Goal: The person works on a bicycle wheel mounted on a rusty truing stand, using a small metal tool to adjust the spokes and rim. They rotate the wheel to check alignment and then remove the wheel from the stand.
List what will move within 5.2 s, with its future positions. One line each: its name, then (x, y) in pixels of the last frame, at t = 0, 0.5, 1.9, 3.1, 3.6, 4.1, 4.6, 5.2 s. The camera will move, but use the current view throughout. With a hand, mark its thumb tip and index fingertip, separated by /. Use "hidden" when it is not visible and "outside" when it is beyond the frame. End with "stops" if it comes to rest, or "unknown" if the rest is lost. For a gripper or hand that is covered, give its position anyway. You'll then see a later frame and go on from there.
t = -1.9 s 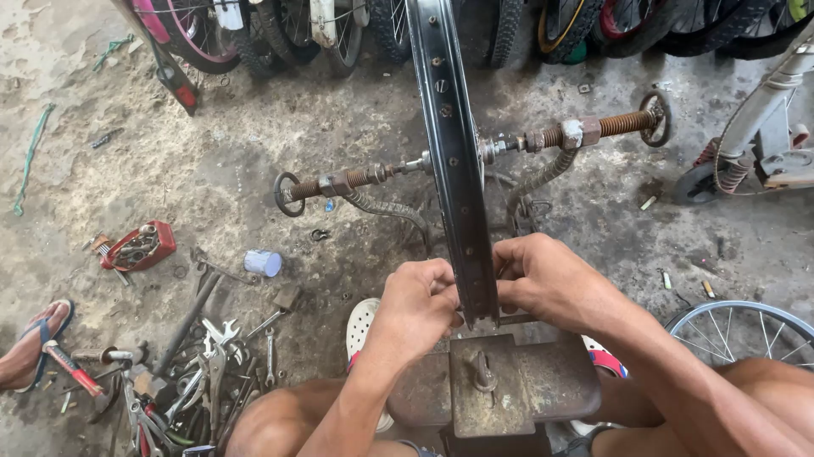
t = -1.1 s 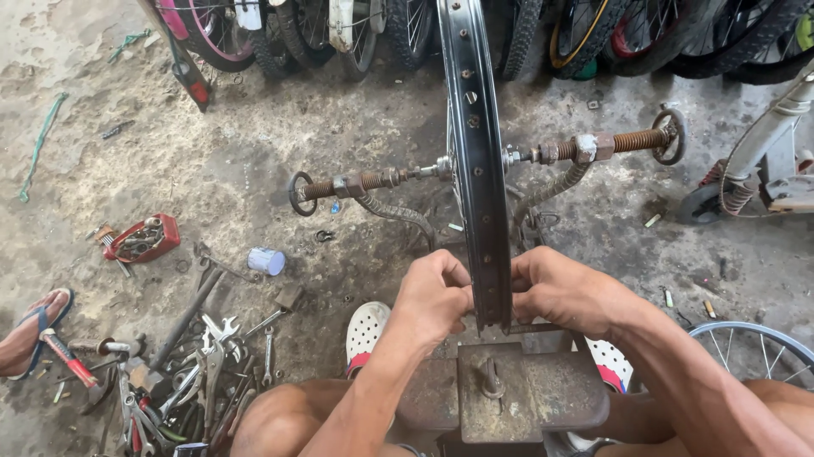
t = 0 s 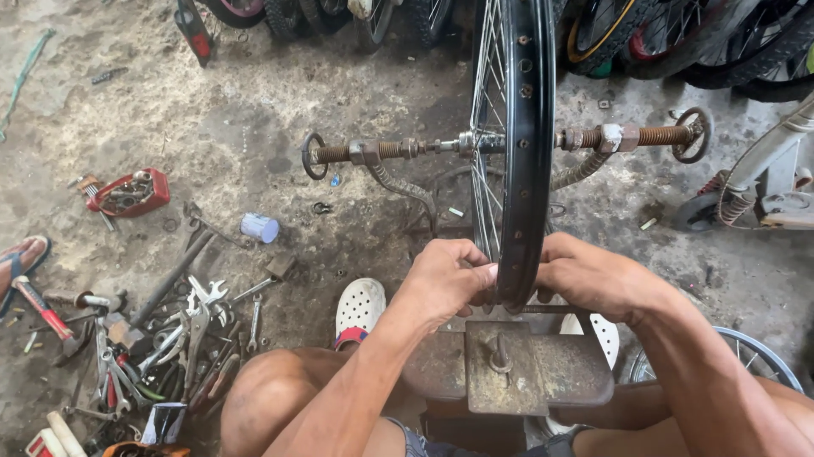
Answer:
left hand: (498, 270)/(493, 278) (493, 270)/(480, 284) (482, 259)/(469, 271) (494, 280)/(506, 269) (492, 272)/(500, 266) (493, 275)/(499, 272) (489, 278)/(491, 276) (500, 274)/(486, 277)
right hand: (514, 278)/(508, 294) (501, 278)/(498, 279) (492, 267)/(496, 271) (492, 273)/(516, 271) (514, 225)/(504, 198) (515, 216)/(494, 196) stops

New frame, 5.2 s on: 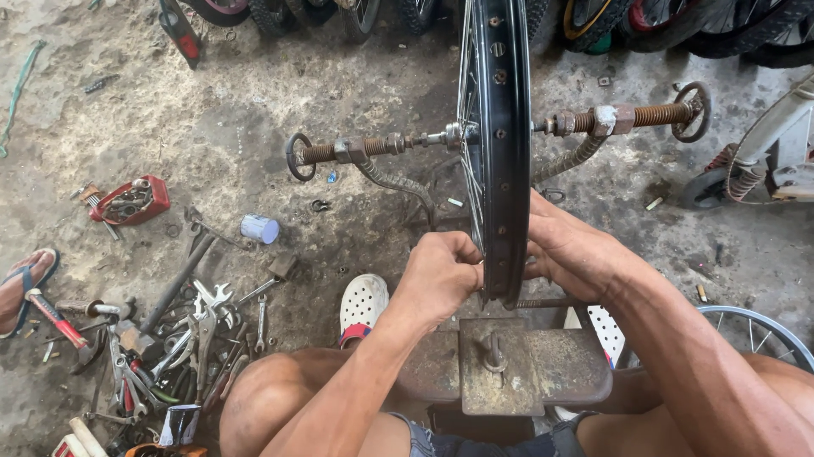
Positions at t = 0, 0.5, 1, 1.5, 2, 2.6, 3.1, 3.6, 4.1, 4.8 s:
black-rimmed spoked bicycle wheel: (499, 133) (499, 132) (494, 133) (492, 133) (476, 131) stops
left hand: (491, 270)/(477, 273) (485, 271)/(485, 272) (489, 275)/(493, 275) (481, 272)/(492, 282) (485, 262)/(486, 273) (491, 278)/(495, 282) (476, 274)/(487, 276) (489, 264)/(489, 277) (503, 270)/(494, 278) (515, 277)/(504, 274)
right hand: (498, 216)/(483, 190) (501, 215)/(484, 193) (503, 208)/(492, 187) (500, 214)/(489, 194) (502, 212)/(503, 189) (507, 209)/(503, 192) stops

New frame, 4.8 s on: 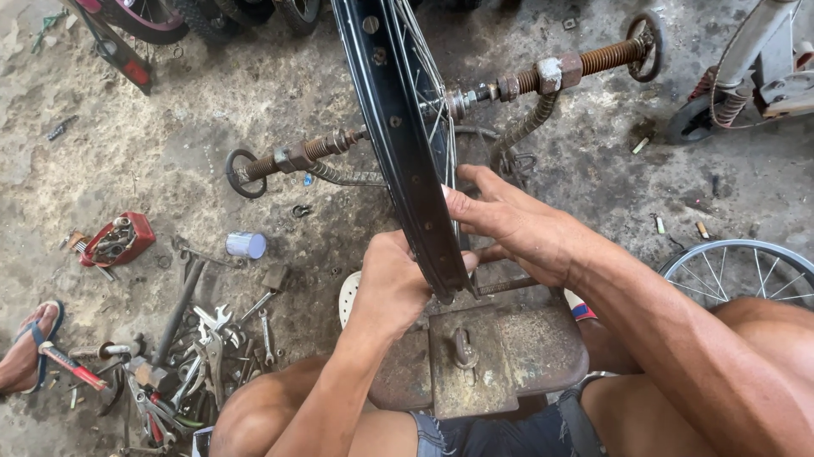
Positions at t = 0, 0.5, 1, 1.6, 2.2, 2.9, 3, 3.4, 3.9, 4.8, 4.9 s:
black-rimmed spoked bicycle wheel: (407, 117) (415, 117) (424, 119) (428, 121) (427, 121) (420, 118) (419, 116) (405, 123) (410, 122) (423, 124) (428, 122)
small round metal spoke wrench: (469, 261) (473, 264) (417, 227) (378, 219) (383, 223) hidden hidden hidden hidden hidden hidden
left hand: (470, 259)/(461, 257) (459, 259)/(462, 258) (418, 227)/(422, 237) (372, 215)/(371, 218) (378, 219)/(378, 226) (437, 266)/(437, 268) (438, 266)/(438, 268) (426, 271)/(446, 254) (448, 267)/(458, 255) (443, 257)/(445, 260) (442, 260)/(438, 264)
right hand: (449, 195)/(458, 175) (448, 194)/(463, 173) (440, 207)/(440, 180) (450, 218)/(452, 172) (461, 184)/(442, 184) (443, 245)/(439, 180) (440, 242)/(441, 183) (444, 235)/(454, 180) (443, 238)/(447, 177) (433, 257)/(433, 200) (431, 259)/(432, 211)

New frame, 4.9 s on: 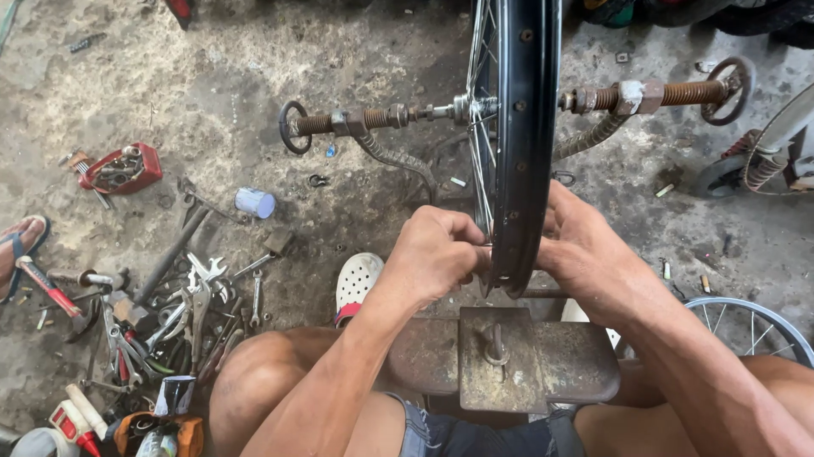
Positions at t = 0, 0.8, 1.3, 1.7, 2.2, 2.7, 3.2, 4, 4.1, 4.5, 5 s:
left hand: (489, 254)/(483, 258) (483, 251)/(476, 254) (484, 250)/(478, 250) (473, 250)/(472, 234) (489, 252)/(477, 213) (480, 237)/(476, 208) (477, 241)/(480, 213) (495, 251)/(504, 250) (486, 256)/(500, 252) (491, 256)/(492, 256) (516, 250)/(494, 260)
right hand: (490, 249)/(492, 204) (500, 255)/(504, 263) (505, 252)/(519, 250) (514, 249)/(529, 245) (476, 258)/(518, 244) (485, 261)/(487, 258) (487, 260)/(496, 256) (504, 269)/(489, 213) (505, 266)/(494, 210) (525, 214)/(527, 196) (506, 232)/(510, 197)

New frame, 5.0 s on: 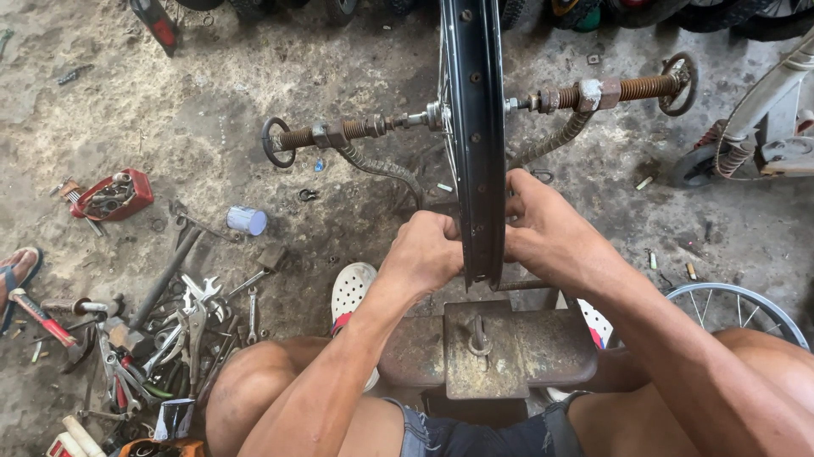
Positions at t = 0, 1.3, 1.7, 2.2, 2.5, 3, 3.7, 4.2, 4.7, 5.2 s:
small round metal spoke wrench: hidden (402, 201) (399, 204) (390, 199) (390, 200) (414, 233) (433, 243) (434, 244) (440, 254) (444, 258)
left hand: (488, 249)/(469, 260) (411, 207)/(404, 207) (423, 216)/(409, 176) (413, 209)/(401, 172) (409, 209)/(399, 172) (415, 224)/(425, 221) (432, 240)/(431, 237) (432, 240)/(432, 237) (436, 251)/(436, 252) (444, 263)/(445, 258)
right hand: (475, 231)/(479, 199) (482, 234)/(494, 190) (502, 178)/(491, 172) (510, 229)/(511, 206) (506, 256)/(510, 243) (509, 266)/(518, 257) (500, 279)/(507, 267) (501, 290)/(502, 275) (494, 290)/(496, 278) (529, 287)/(503, 276)

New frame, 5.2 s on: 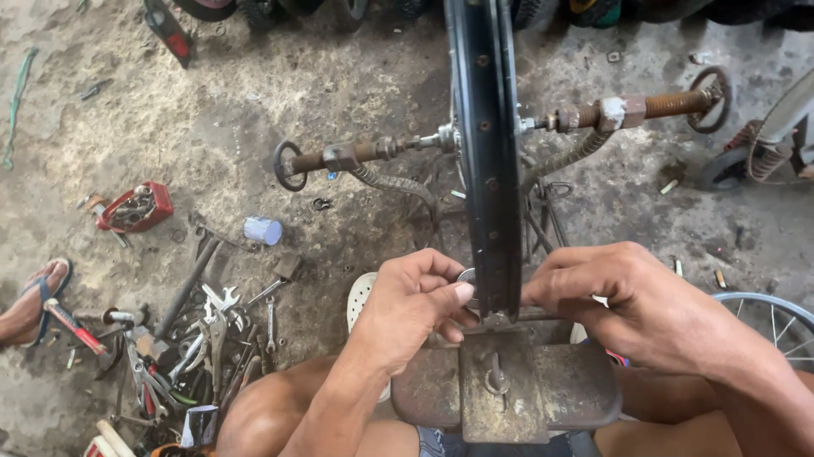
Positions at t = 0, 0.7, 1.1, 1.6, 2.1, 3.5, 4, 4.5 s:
black-rimmed spoked bicycle wheel: (486, 137) (466, 136) (464, 141) (461, 144) (465, 143) (511, 139) (510, 145) (511, 148)
small round metal spoke wrench: (467, 282) (493, 298) (508, 308) (504, 306) hidden hidden (485, 290) (484, 288)
left hand: (467, 288)/(467, 281) (485, 304)/(487, 306) (496, 314)/(486, 309) (501, 306)/(498, 302) (492, 310)/(498, 314) (489, 286)/(493, 279) (493, 289)/(471, 286) (474, 277)/(475, 279)
right hand: (557, 316)/(529, 303) (565, 324)/(517, 319) (525, 300)/(521, 289) (525, 303)/(511, 288) (527, 295)/(507, 273) (503, 294)/(511, 303) (505, 299)/(510, 297) (508, 282)/(505, 286)

